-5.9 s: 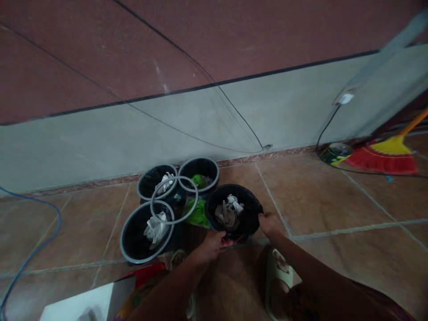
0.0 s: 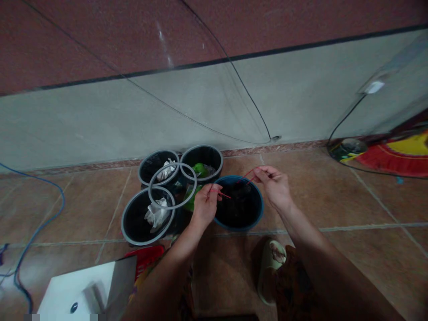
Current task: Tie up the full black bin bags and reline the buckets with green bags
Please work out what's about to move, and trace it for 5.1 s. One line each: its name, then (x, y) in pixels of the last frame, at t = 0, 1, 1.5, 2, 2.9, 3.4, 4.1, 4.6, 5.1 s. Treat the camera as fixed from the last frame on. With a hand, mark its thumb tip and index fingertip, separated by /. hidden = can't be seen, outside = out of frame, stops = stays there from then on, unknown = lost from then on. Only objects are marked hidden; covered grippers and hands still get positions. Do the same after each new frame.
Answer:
left hand: (218, 184)/(223, 189) (227, 179)/(229, 181) (231, 194)/(236, 195) (220, 182)/(225, 185) (242, 198)/(243, 201) (228, 192)/(232, 194) (227, 196)/(235, 193) (229, 194)/(233, 198) (225, 197)/(226, 205)
right hand: (254, 169)/(254, 172) (224, 193)/(223, 190) (227, 184)/(226, 193) (267, 201)/(267, 198) (235, 184)/(231, 185) (236, 196)/(237, 205) (232, 195)/(227, 196) (236, 191)/(231, 194) (243, 187)/(240, 191)

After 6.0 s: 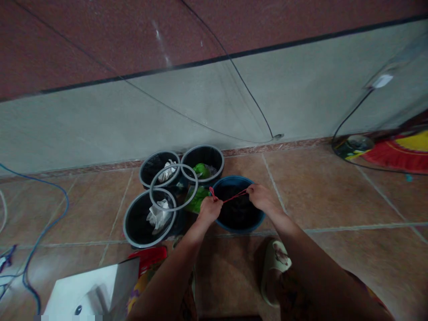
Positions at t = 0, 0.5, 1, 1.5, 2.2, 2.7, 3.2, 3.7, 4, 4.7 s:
left hand: (220, 203)/(221, 209) (226, 193)/(225, 197) (233, 201)/(235, 203) (230, 203)/(234, 202) (230, 205)/(230, 205) (227, 201)/(229, 199) (231, 201)/(230, 204) (226, 209)/(228, 207) (233, 212)/(233, 209) (235, 193)/(230, 183)
right hand: (249, 190)/(245, 194) (240, 190)/(235, 193) (229, 190)/(224, 186) (237, 203)/(227, 198) (237, 203)/(234, 205) (233, 199)/(228, 203) (236, 197)/(232, 202) (243, 198)/(239, 198) (236, 199)/(232, 203) (250, 187)/(243, 185)

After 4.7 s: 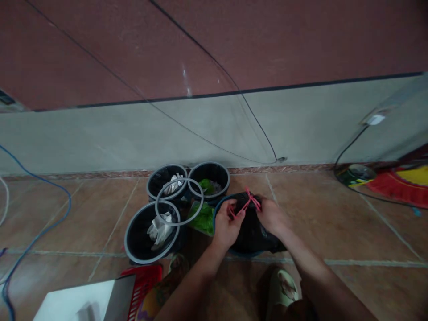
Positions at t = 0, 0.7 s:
black bin bag with red drawstring: (251, 226) (249, 162)
left hand: (243, 213)/(239, 202) (238, 164)/(236, 152)
right hand: (257, 208)/(250, 205) (247, 153)/(247, 150)

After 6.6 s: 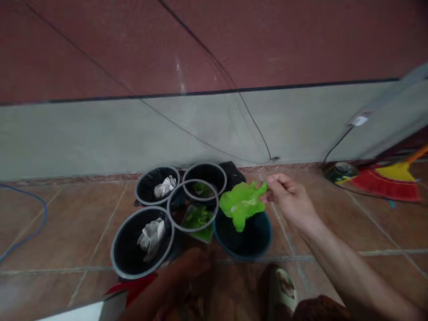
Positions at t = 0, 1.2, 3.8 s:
green bin bag: (242, 203) (241, 224) (242, 243)
left hand: (216, 259)/(213, 258) (199, 207)/(197, 209) (213, 213)/(206, 206)
right hand: (266, 175)/(266, 186) (282, 215)/(277, 214) (270, 244)/(269, 236)

